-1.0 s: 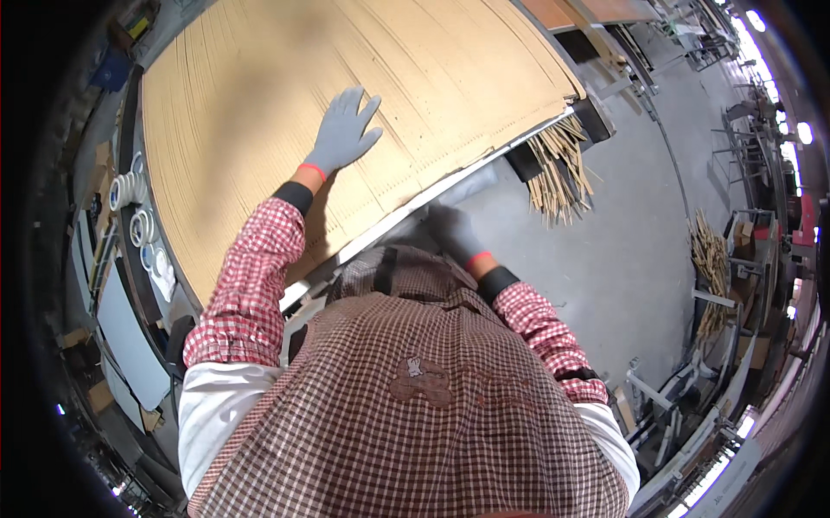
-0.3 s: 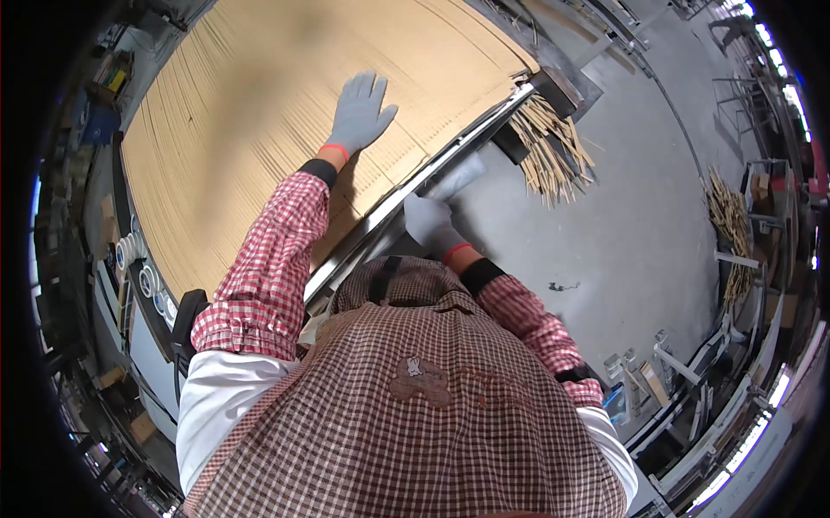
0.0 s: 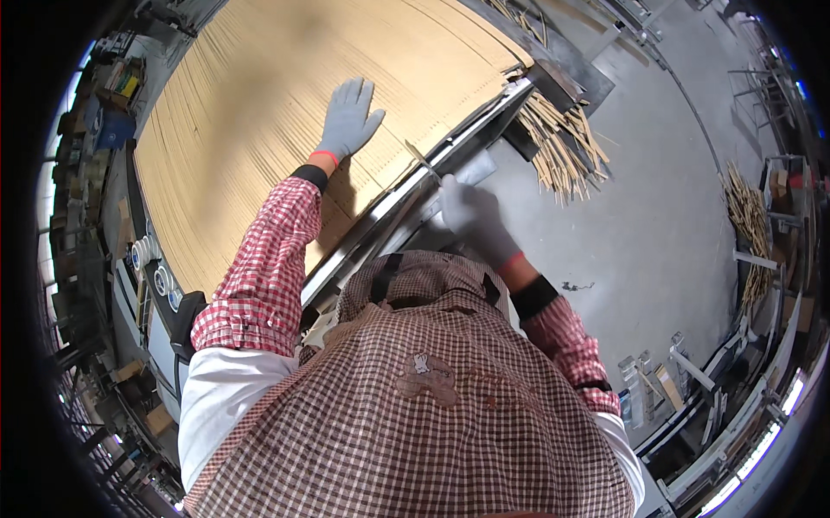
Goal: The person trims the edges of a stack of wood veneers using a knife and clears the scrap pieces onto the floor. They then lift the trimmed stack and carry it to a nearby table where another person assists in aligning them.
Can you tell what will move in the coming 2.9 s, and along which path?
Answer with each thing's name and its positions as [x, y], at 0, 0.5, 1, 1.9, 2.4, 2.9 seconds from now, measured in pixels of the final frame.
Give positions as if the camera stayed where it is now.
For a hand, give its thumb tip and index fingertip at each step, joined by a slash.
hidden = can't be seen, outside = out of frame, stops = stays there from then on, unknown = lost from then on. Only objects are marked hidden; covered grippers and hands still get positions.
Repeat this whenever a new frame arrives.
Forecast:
long flat-bladed knife: [425, 163] [444, 156] [461, 149] [491, 101] [509, 73] [347, 67]
left hand: [382, 112]/[369, 82] [383, 110]/[373, 79] [435, 75]/[423, 47] unknown
right hand: [450, 201]/[449, 198] [440, 186]/[440, 185] [481, 174]/[483, 173] [486, 143]/[489, 145] [522, 96]/[527, 102] [390, 72]/[380, 58]

